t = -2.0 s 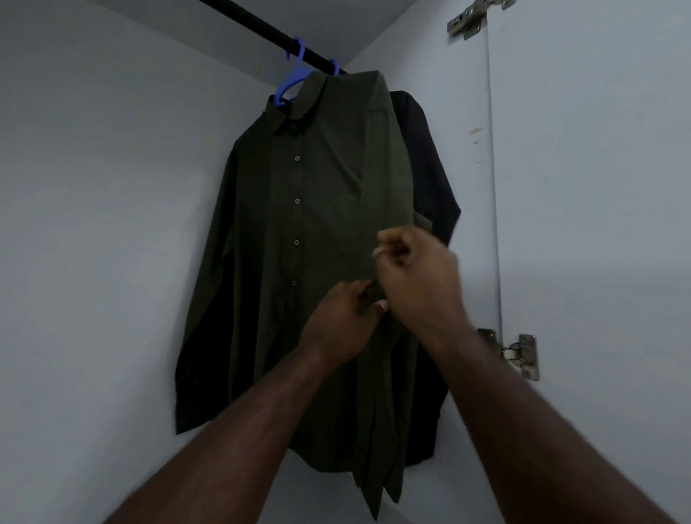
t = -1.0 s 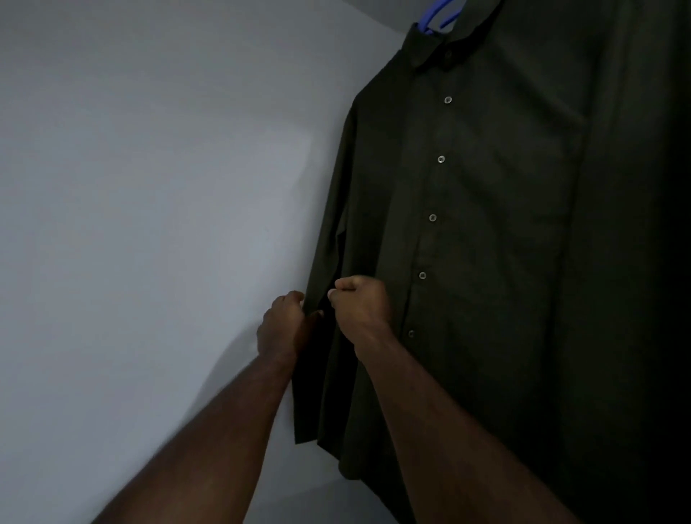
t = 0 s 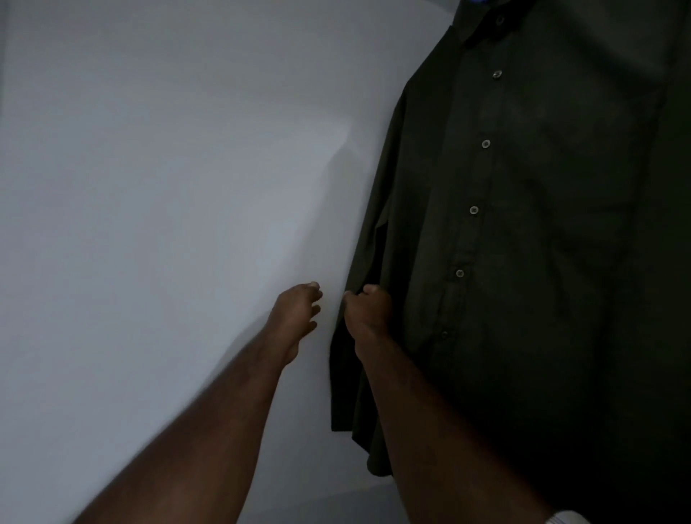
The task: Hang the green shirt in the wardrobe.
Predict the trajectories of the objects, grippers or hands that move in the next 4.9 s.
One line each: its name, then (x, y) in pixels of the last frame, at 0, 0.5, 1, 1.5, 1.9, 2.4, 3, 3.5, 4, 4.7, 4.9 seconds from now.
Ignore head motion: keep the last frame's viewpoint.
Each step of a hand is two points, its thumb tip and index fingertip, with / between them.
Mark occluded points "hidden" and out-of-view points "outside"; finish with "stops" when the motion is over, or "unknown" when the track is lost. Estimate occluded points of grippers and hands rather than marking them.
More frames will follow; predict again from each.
green button-up shirt: (507, 254) (508, 259) (504, 259) (508, 248) (519, 245) (524, 245) (543, 238) (557, 219) (562, 202) (542, 213) (538, 214)
left hand: (319, 287)/(324, 285) (284, 278)/(302, 291) (278, 268)/(293, 280) (321, 242)/(330, 267) (252, 237)/(251, 216) (252, 231)/(257, 199) (304, 195)/(313, 181) (337, 159)/(338, 180) (336, 165)/(336, 166) (339, 143)/(318, 132) (328, 127)/(309, 114)
right hand: (350, 292)/(366, 284) (344, 291)/(356, 296) (343, 287)/(340, 293) (362, 304)/(354, 306) (355, 313)/(363, 311) (313, 285)/(322, 276) (319, 203)/(303, 215) (443, 206)/(436, 194) (504, 228)/(498, 220) (485, 242)/(482, 236) (461, 253)/(458, 249)

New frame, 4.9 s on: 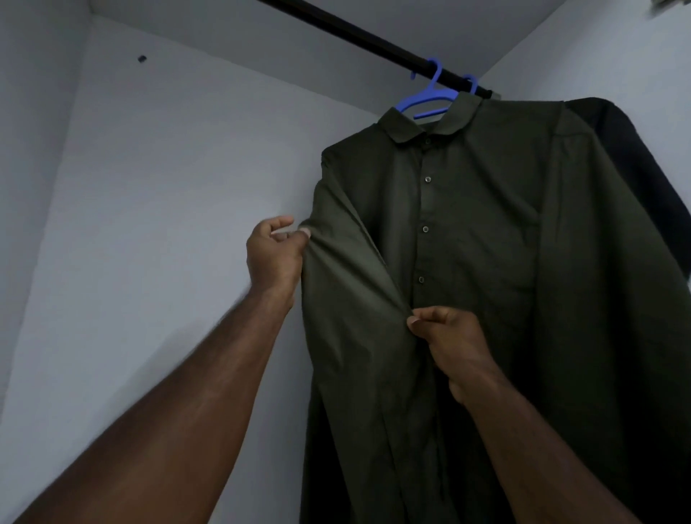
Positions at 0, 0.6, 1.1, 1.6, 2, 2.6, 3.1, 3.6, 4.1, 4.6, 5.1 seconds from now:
green button-up shirt: (445, 294) (446, 303) (458, 312) (457, 317) (467, 301) (467, 301) (467, 301) (467, 301) hidden hidden hidden
left hand: (303, 230)/(289, 221) (308, 282)/(300, 281) (335, 321)/(316, 307) (358, 355)/(320, 331) (357, 368)/(328, 339) (350, 418)/(313, 365) outside/(450, 431) unknown
right hand: (408, 318)/(405, 315) (375, 348)/(383, 352) (390, 357)/(392, 351) (388, 359)/(395, 350) (374, 365)/(391, 338) (347, 423)/(364, 359) outside/(572, 446) unknown

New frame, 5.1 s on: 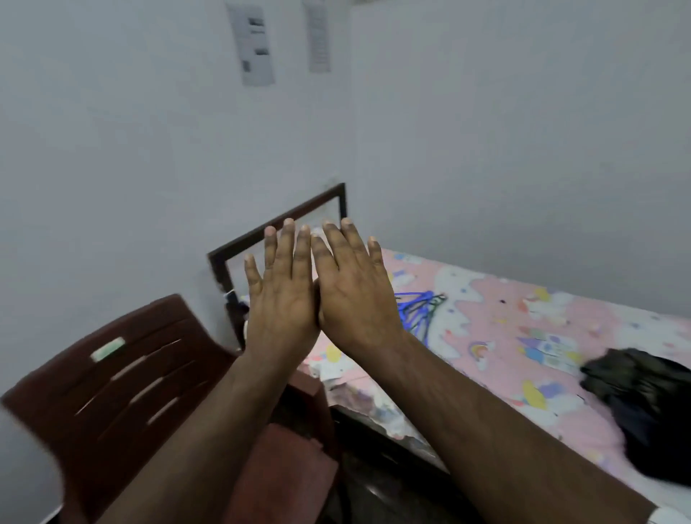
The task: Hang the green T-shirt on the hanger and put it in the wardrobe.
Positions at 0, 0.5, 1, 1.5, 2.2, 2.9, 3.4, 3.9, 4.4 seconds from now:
blue plastic hanger: hidden hidden (417, 312) (417, 312) (418, 313) (482, 318) (484, 337) (501, 344) (475, 343)
blue plastic hanger: (412, 303) (412, 303) (412, 303) (412, 303) (412, 303) (412, 303) (412, 303) (378, 310) (362, 321)
left hand: (308, 282)/(296, 231) (428, 317)/(430, 280) (434, 319)/(431, 296) (432, 328)/(426, 311) (416, 329)/(413, 328) (479, 337)/(480, 338) (463, 335)/(457, 326) (441, 325)/(431, 315) (488, 346)/(482, 340)
right hand: (325, 280)/(320, 236) (444, 309)/(445, 278) (444, 313)/(446, 293) (435, 326)/(442, 315) (441, 339)/(445, 327) (482, 327)/(479, 332) (501, 343)/(499, 344) (505, 351)/(501, 345) (511, 345)/(513, 348)

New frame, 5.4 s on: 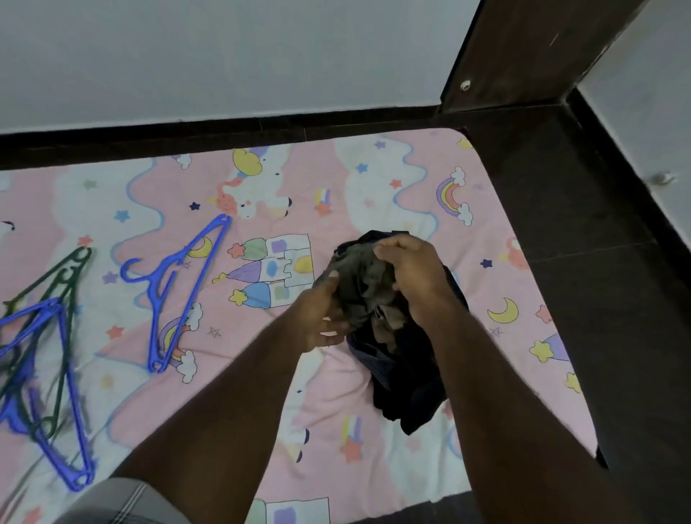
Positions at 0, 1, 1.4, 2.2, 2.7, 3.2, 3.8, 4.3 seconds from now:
green printed T-shirt: (362, 283) (127, 311) (61, 364) outside outside (24, 411) (19, 340) outside
left hand: (340, 274)/(350, 303) outside/(12, 354) outside unknown
right hand: (377, 251)/(372, 255) (53, 239)/(28, 220) outside outside outside outside (46, 277)/(38, 255) outside

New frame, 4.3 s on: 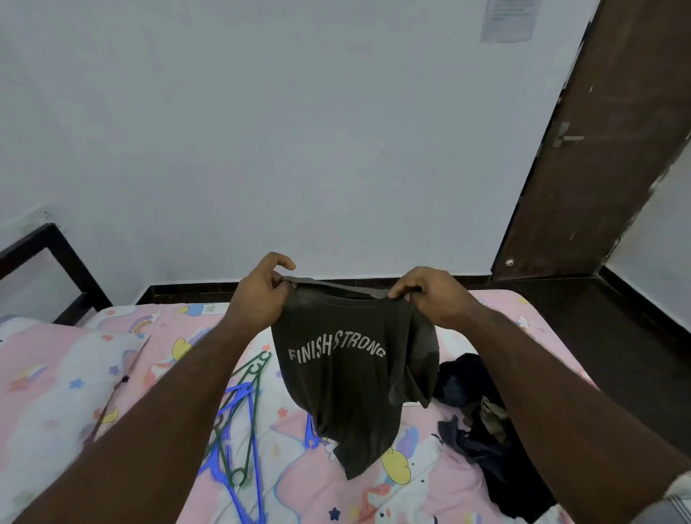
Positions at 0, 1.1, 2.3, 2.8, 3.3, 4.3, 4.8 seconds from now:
green printed T-shirt: (354, 362) (338, 367) (366, 395) (370, 401) (367, 413) (359, 422) (358, 419)
blue plastic hanger: (311, 432) (311, 432) (311, 432) (311, 432) (311, 432) (324, 360) (330, 333)
left hand: (287, 281)/(292, 269) (282, 287)/(293, 268) (327, 347)/(337, 320) (343, 362)/(351, 344) (331, 374)/(334, 369) (308, 374)/(310, 374) (307, 330)/(310, 326)
right hand: (415, 295)/(392, 298) (420, 296)/(399, 293) (431, 334)/(417, 329) (414, 351)/(408, 352) (398, 363)/(392, 359) (391, 388)/(387, 385) (402, 382)/(399, 380)

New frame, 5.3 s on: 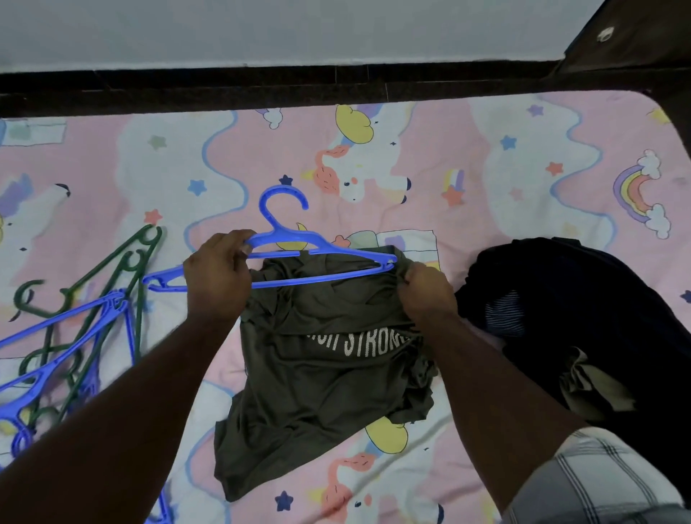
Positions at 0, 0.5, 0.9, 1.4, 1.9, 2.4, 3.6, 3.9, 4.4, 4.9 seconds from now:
green printed T-shirt: (324, 362) (329, 358) (328, 357) (331, 355) (335, 351) (335, 358) (355, 358) (340, 355) (337, 343) (326, 354)
blue plastic hanger: (283, 257) (287, 264) (289, 255) (303, 251) (318, 239) (327, 247) (408, 246) (401, 245) (406, 249) (376, 256)
left hand: (235, 246)/(247, 236) (241, 259)/(251, 248) (244, 248)/(257, 235) (260, 239)/(274, 228) (280, 230)/(292, 220) (295, 238)/(307, 228) (312, 268)/(314, 274) (287, 254)/(284, 253) (271, 220)/(269, 212) (303, 232)/(303, 246)
right hand: (405, 281)/(410, 279) (407, 267)/(414, 262) (420, 267)/(422, 261) (420, 263)/(422, 269) (404, 230)/(399, 232) (366, 250)/(364, 246) (432, 252)/(424, 243) (432, 255)/(420, 243) (449, 265)/(434, 244) (418, 269)/(399, 247)

